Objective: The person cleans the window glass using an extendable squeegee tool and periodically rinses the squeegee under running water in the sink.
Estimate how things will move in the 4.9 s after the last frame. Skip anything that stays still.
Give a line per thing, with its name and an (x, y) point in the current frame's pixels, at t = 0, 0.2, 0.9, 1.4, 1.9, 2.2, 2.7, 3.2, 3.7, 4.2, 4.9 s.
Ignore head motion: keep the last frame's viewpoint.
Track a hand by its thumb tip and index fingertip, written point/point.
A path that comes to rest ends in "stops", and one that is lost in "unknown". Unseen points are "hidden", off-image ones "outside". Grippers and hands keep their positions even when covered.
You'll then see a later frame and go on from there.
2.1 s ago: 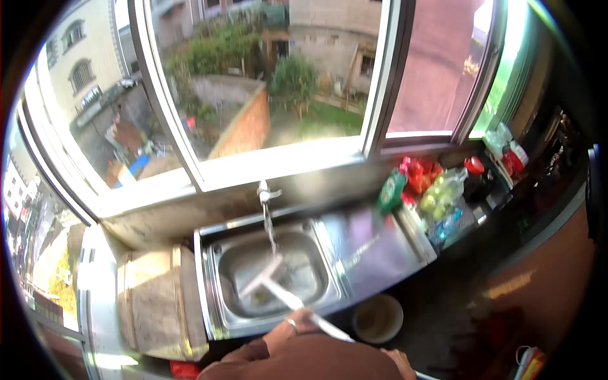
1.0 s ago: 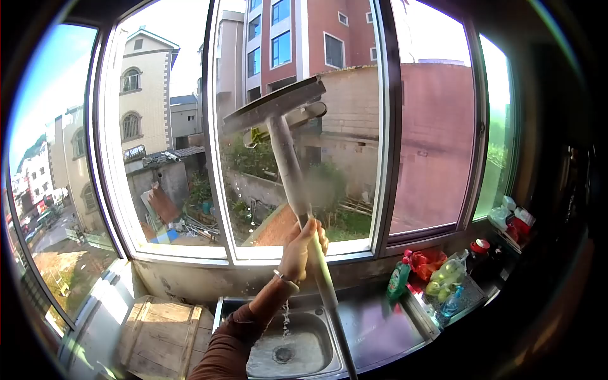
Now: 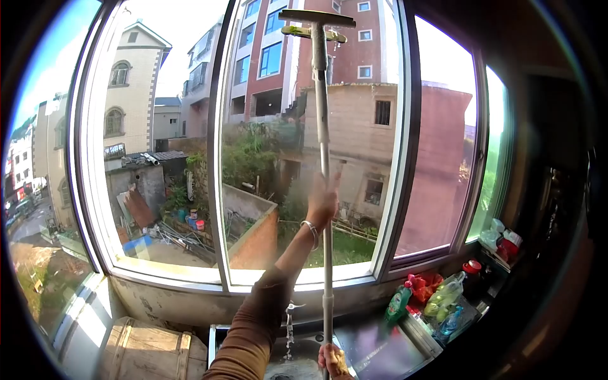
long-handled grey window squeegee: (325, 171) (321, 161) (304, 199) (327, 304) (322, 191) (305, 155) (270, 91) (275, 88) (336, 107) (350, 145) (325, 80)
left hand: (338, 172)/(332, 185) (333, 114)/(325, 125) (325, 207)/(320, 214) (356, 325)/(351, 326) (343, 195)/(338, 205) (314, 106)/(290, 105) (281, 123)/(258, 100) (285, 115)/(263, 94) (341, 142)/(325, 114) (353, 184)/(338, 156) (344, 104)/(313, 85)
right hand: (328, 343)/(321, 355) (322, 303)/(317, 318) (334, 361)/(334, 365) outside outside/(350, 378) (331, 331)/(325, 339) (276, 242)/(272, 254) (281, 216)/(278, 226) (327, 233)/(321, 243) (338, 275)/(332, 286) (354, 214)/(354, 223)

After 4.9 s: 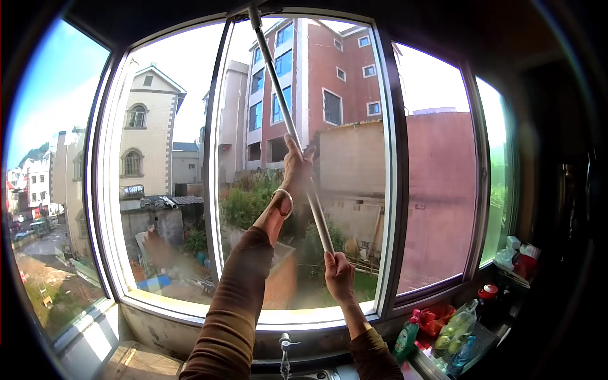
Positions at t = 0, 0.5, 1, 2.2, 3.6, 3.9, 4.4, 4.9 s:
long-handled grey window squeegee: (291, 129) (331, 114) (365, 127) (359, 135) (372, 259) (385, 202) (395, 148) (394, 239)
left hand: (313, 149)/(285, 135) (353, 138)/(323, 121) (385, 148)/(358, 131) (368, 163)/(349, 140) (398, 310)/(379, 289) (399, 232)/(382, 211) (397, 168)/(381, 148) (409, 270)/(393, 249)
right hand: (329, 254)/(332, 262) (372, 240)/(375, 248) (396, 240)/(399, 247) (382, 255)/(379, 268) outside (381, 341)/(381, 345) (394, 276)/(392, 286) (385, 360)/(387, 367)

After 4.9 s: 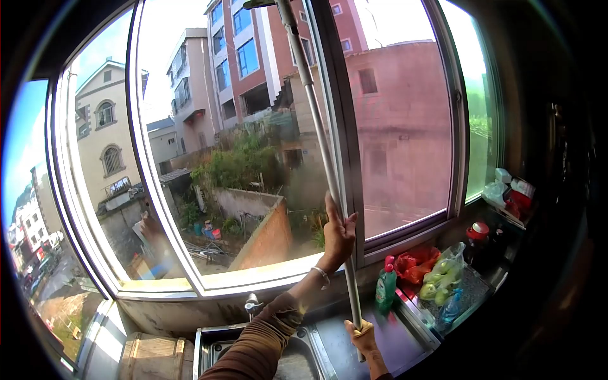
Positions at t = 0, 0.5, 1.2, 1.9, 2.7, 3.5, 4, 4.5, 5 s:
long-handled grey window squeegee: (332, 180) (340, 248) (314, 132) (341, 297) (349, 335) (240, 244) (213, 219) (206, 213) (270, 326)
left hand: (351, 219)/(324, 195) (368, 315)/(358, 302) (331, 147)/(306, 134) (352, 328)/(338, 313) outside (226, 156)/(230, 174) (222, 214)/(222, 221) (213, 206)/(218, 214) (288, 337)/(288, 340)
right hand: (346, 324)/(351, 332) outside (329, 224)/(333, 238) (339, 373)/(343, 376) outside (252, 266)/(249, 274) (229, 277)/(231, 293) (238, 270)/(250, 286) (313, 375)/(323, 376)

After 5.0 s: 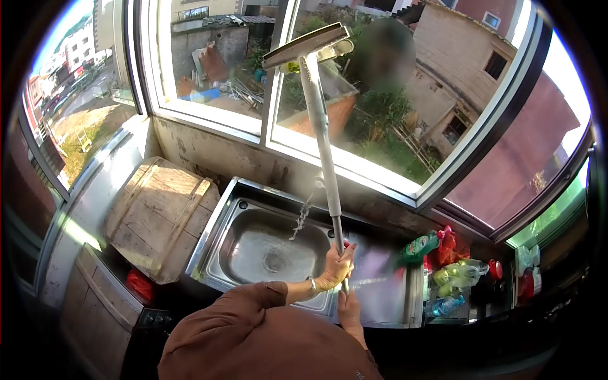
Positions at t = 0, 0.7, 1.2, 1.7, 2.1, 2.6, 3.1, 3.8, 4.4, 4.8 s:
long-handled grey window squeegee: (336, 220) (333, 247) (360, 276) (345, 273) (332, 250) (377, 293) (408, 256) (382, 264) (384, 270) (433, 232)
left hand: (355, 246)/(350, 248) (355, 259)/(349, 260) (373, 316)/(368, 317) (363, 304)/(357, 311) (355, 257)/(353, 266) (396, 307)/(390, 313) (427, 264)/(416, 272) (397, 273)/(390, 273) (400, 278)/(390, 274) (450, 226)/(440, 220)
right hand: (340, 292)/(346, 296) (347, 301)/(354, 304) (350, 344)/(352, 349) (343, 340)/(347, 346) (350, 306)/(359, 312) (373, 345)/(376, 353) (383, 314)/(380, 322) (351, 333)/(346, 339) (346, 341)/(338, 349) (392, 300)/(378, 311)

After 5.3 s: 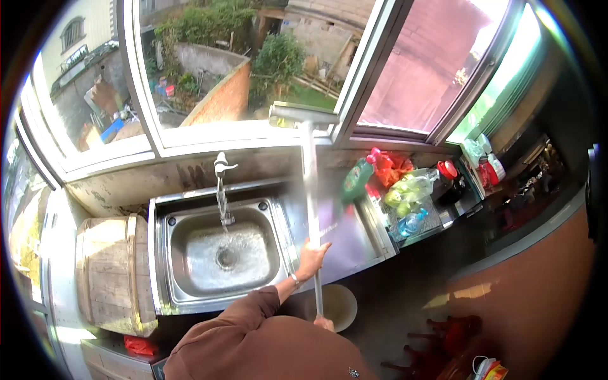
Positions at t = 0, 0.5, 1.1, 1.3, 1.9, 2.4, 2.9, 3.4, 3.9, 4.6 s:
long-handled grey window squeegee: (314, 237) (360, 172) (355, 140) (342, 179) (348, 205) (371, 41) (346, 172) (323, 200) outside (290, 220)
left hand: (330, 244)/(318, 243) (385, 152)/(372, 154) (377, 130)/(364, 131) (361, 182)/(348, 182) (367, 194)/(353, 194) outside/(391, 5) (362, 167)/(345, 165) (345, 199)/(329, 194) outside (305, 230)/(299, 229)
right hand: (318, 315)/(318, 326) (349, 262)/(341, 265) (347, 189)/(344, 196) (336, 232)/(335, 239) (342, 247)/(342, 254) (372, 49)/(359, 74) (338, 221)/(331, 235) (317, 256)/(316, 264) (340, 25)/(324, 49) (296, 287)/(301, 292)

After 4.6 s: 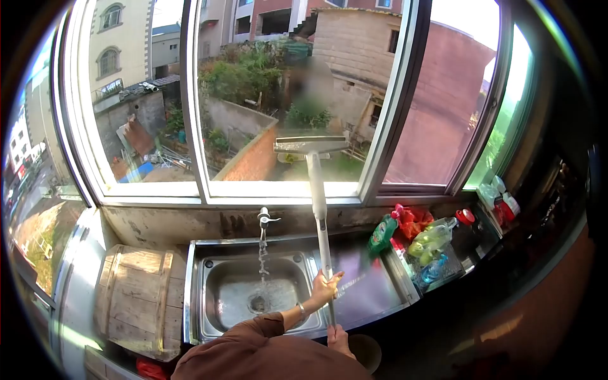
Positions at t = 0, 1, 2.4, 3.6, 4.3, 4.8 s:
long-handled grey window squeegee: (327, 266) (325, 156) (399, 119) (365, 79) (293, 140) (273, 122)
left hand: (340, 274)/(334, 273) (339, 121)/(331, 129) (419, 73)/(406, 83) (373, 16)/(368, 27) (297, 129)/(296, 140) (276, 93)/(280, 106)
right hand: (329, 325)/(332, 330) (324, 203)/(326, 213) (395, 151)/(388, 167) (358, 90)/(354, 114) (291, 208)/(296, 218) (277, 196)/(276, 195)

